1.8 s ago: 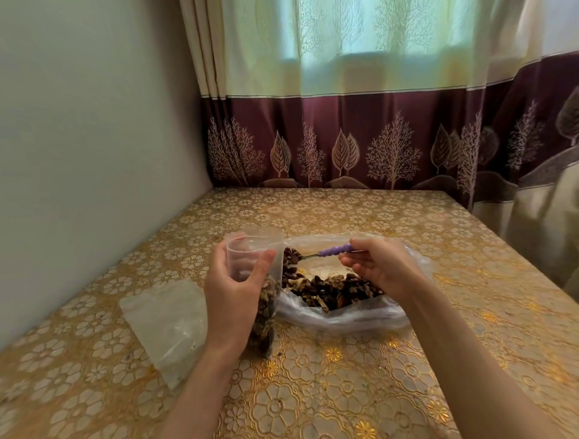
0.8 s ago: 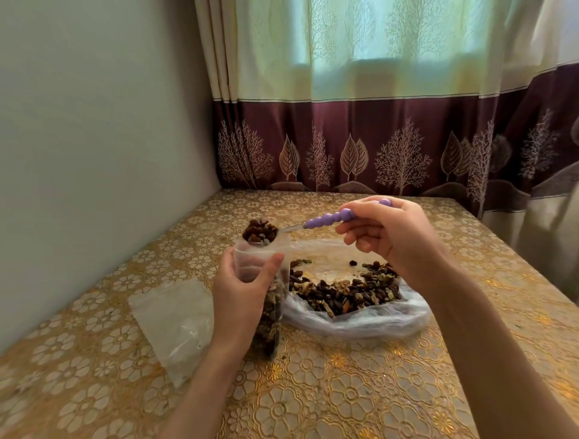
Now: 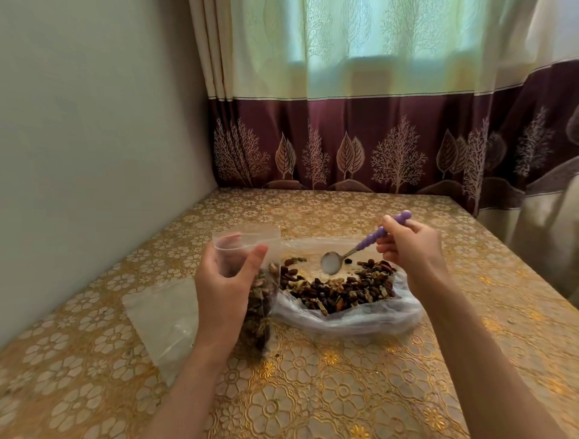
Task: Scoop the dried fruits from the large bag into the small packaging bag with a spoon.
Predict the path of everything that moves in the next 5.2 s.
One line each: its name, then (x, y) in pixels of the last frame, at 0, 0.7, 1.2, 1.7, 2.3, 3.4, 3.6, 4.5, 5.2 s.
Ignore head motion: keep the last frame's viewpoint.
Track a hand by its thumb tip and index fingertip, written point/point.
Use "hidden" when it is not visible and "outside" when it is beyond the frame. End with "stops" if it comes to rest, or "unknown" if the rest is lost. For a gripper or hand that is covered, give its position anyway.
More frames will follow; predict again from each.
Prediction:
spoon with purple handle: (364, 244) (368, 262) (366, 256) (359, 219) (327, 216) (351, 267) (355, 266) (325, 219) (345, 245)
small clear zip bag: (252, 290) (269, 297) (270, 297) (273, 298) (271, 300) (253, 292) (256, 293) (259, 296) (251, 293)
left hand: (267, 249)/(247, 235) (286, 257)/(277, 249) (297, 308)/(275, 268) (304, 312)/(275, 253) (299, 306)/(272, 261) (279, 286)/(246, 250) (282, 289)/(250, 250) (283, 292)/(253, 253) (274, 281)/(241, 249)
right hand: (385, 218)/(376, 232) (390, 234)/(381, 252) (398, 233)/(386, 247) (398, 192)/(385, 210) (365, 186)/(350, 208) (374, 244)/(363, 257) (381, 243)/(369, 258) (362, 186)/(347, 209) (369, 226)/(357, 238)

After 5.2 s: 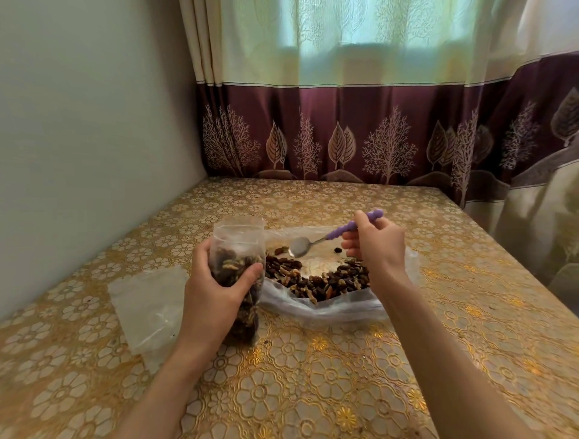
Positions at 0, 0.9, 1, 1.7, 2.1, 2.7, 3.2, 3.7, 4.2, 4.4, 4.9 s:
spoon with purple handle: (335, 234) (327, 256) (330, 255) (329, 206) (300, 204) (335, 240) (323, 252) (329, 244) (318, 205) (302, 209) (337, 196)
small clear zip bag: (240, 281) (240, 281) (240, 281) (246, 283) (244, 286) (236, 279) (238, 281) (243, 285) (249, 287) stops
left hand: (263, 269)/(230, 237) (264, 270)/(231, 237) (264, 270)/(230, 237) (270, 275)/(236, 238) (271, 275)/(234, 237) (258, 265)/(228, 236) (259, 268)/(227, 234) (265, 269)/(233, 236) (272, 273)/(244, 242) (273, 271)/(248, 244) (265, 276)/(254, 241)
right hand: (359, 215)/(346, 226) (352, 232)/(340, 247) (357, 233)/(343, 247) (371, 179)/(355, 198) (335, 183)/(319, 195) (359, 219)/(347, 231) (347, 227)/(334, 245) (361, 224)/(347, 236) (361, 172)/(343, 194) (338, 171)/(323, 198) (378, 180)/(361, 193)

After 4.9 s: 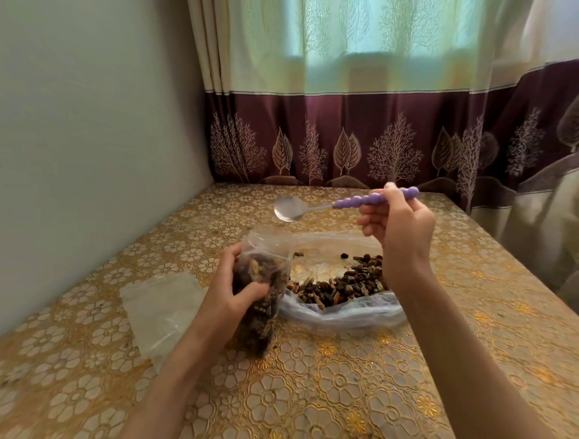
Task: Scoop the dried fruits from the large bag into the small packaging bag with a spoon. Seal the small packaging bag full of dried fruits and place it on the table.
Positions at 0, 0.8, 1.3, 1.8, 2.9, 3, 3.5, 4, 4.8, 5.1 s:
spoon with purple handle: (345, 203) (367, 277) (366, 292) stops
small clear zip bag: (261, 291) (286, 306) (294, 323) (314, 327) (334, 336) (332, 334) (334, 336) stops
left hand: (275, 281)/(263, 247) (304, 300)/(303, 264) (307, 348)/(305, 267) (326, 349)/(319, 307) (314, 290)/(340, 289) (309, 290)/(332, 285) (293, 288)/(312, 280) (305, 288)/(312, 281) (312, 287)/(324, 284) (325, 295)/(325, 288)
right hand: (386, 187)/(368, 200) (392, 260)/(393, 276) (294, 358)/(301, 299) (306, 360)/(305, 311) (365, 294)/(343, 291) (365, 291)/(344, 289) (379, 290)/(358, 284) (373, 288)/(360, 288) (358, 290)/(351, 290) (365, 295)/(355, 292)

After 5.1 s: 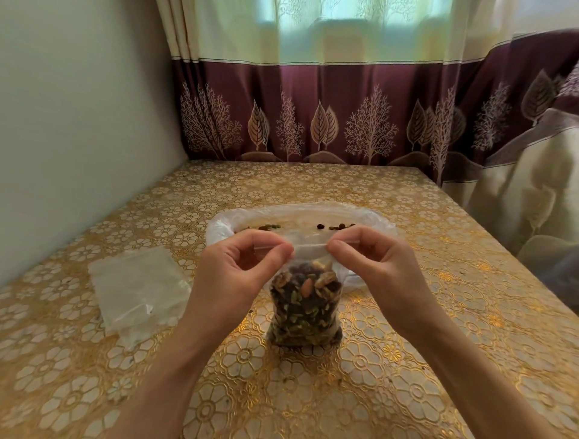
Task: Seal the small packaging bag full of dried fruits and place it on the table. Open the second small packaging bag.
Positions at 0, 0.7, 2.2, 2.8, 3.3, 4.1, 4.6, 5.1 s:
small clear zip bag: (305, 291) (304, 293) (307, 295) (301, 270) (414, 215) (432, 255) stops
small clear zip bag: (138, 288) (138, 288) (138, 288) (138, 288) (138, 288) (138, 288) (133, 287) (268, 227)
left hand: (293, 252)/(294, 247) (299, 250)/(303, 252) (270, 250)/(275, 243) (297, 281)/(294, 245) (262, 264)/(256, 226) (219, 267)/(229, 225) (175, 285)/(168, 258) (246, 251)/(266, 231)
right hand: (331, 250)/(323, 250) (318, 248)/(316, 251) (352, 247)/(334, 246) (298, 287)/(311, 244) (393, 222)/(430, 201) (310, 272)/(307, 247) (264, 325)/(255, 281) (313, 248)/(296, 248)

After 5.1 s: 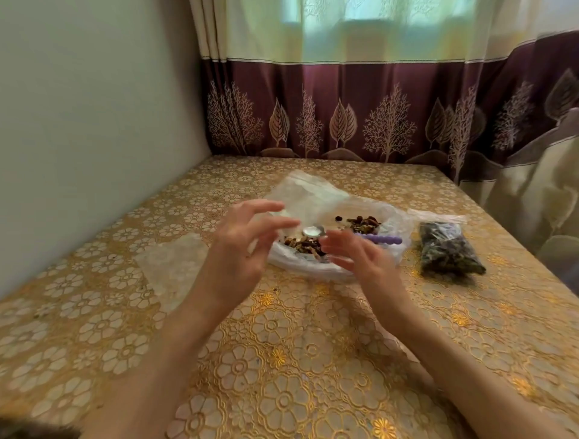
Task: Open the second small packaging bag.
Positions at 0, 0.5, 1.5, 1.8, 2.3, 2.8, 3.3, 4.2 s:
small clear zip bag: (303, 206) (315, 228) (297, 248) (298, 247) (289, 249) (298, 249) (307, 248) (324, 246)
left hand: (277, 233)/(295, 215) (294, 265)/(307, 263) (322, 257)/(310, 268) (325, 260)/(308, 272) (325, 261)/(323, 274) (325, 260)/(322, 271) (328, 259)/(320, 278) (278, 238)/(268, 216)
right hand: (338, 231)/(320, 232) (352, 243)/(345, 246) (305, 273)/(306, 260) (306, 276)/(305, 267) (316, 268)/(313, 271) (317, 261)/(315, 271) (331, 250)/(328, 259) (355, 242)/(360, 241)

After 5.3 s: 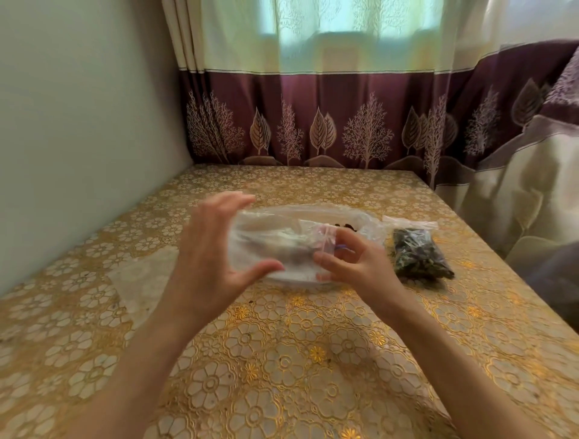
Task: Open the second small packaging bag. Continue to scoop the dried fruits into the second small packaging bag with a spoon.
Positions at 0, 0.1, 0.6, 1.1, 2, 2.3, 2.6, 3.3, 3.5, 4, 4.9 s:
spoon with purple handle: (326, 245) (326, 245) (326, 245) (327, 244) (354, 214) (345, 219) (347, 223) (289, 191) (257, 186) (310, 179) (323, 231)
small clear zip bag: (282, 249) (279, 252) (260, 237) (234, 241) (229, 246) (230, 244) (230, 242) (226, 241) (222, 238) (220, 238) (229, 241)
left hand: (288, 263)/(257, 194) (301, 293)/(293, 203) (289, 264)/(278, 210) (273, 258)/(254, 210) (259, 255)/(241, 216) (261, 256)/(241, 215) (261, 258)/(238, 212) (256, 248)/(229, 216) (252, 243)/(230, 212) (250, 241)/(223, 210) (255, 248)/(227, 212)
right hand: (311, 255)/(309, 229) (302, 260)/(300, 232) (332, 228)/(330, 217) (347, 244)/(351, 246) (376, 194)/(375, 198) (366, 196)/(359, 208) (368, 199)/(360, 212) (315, 160)/(307, 173) (275, 151)/(274, 157) (342, 162)/(336, 166) (347, 210)/(337, 220)

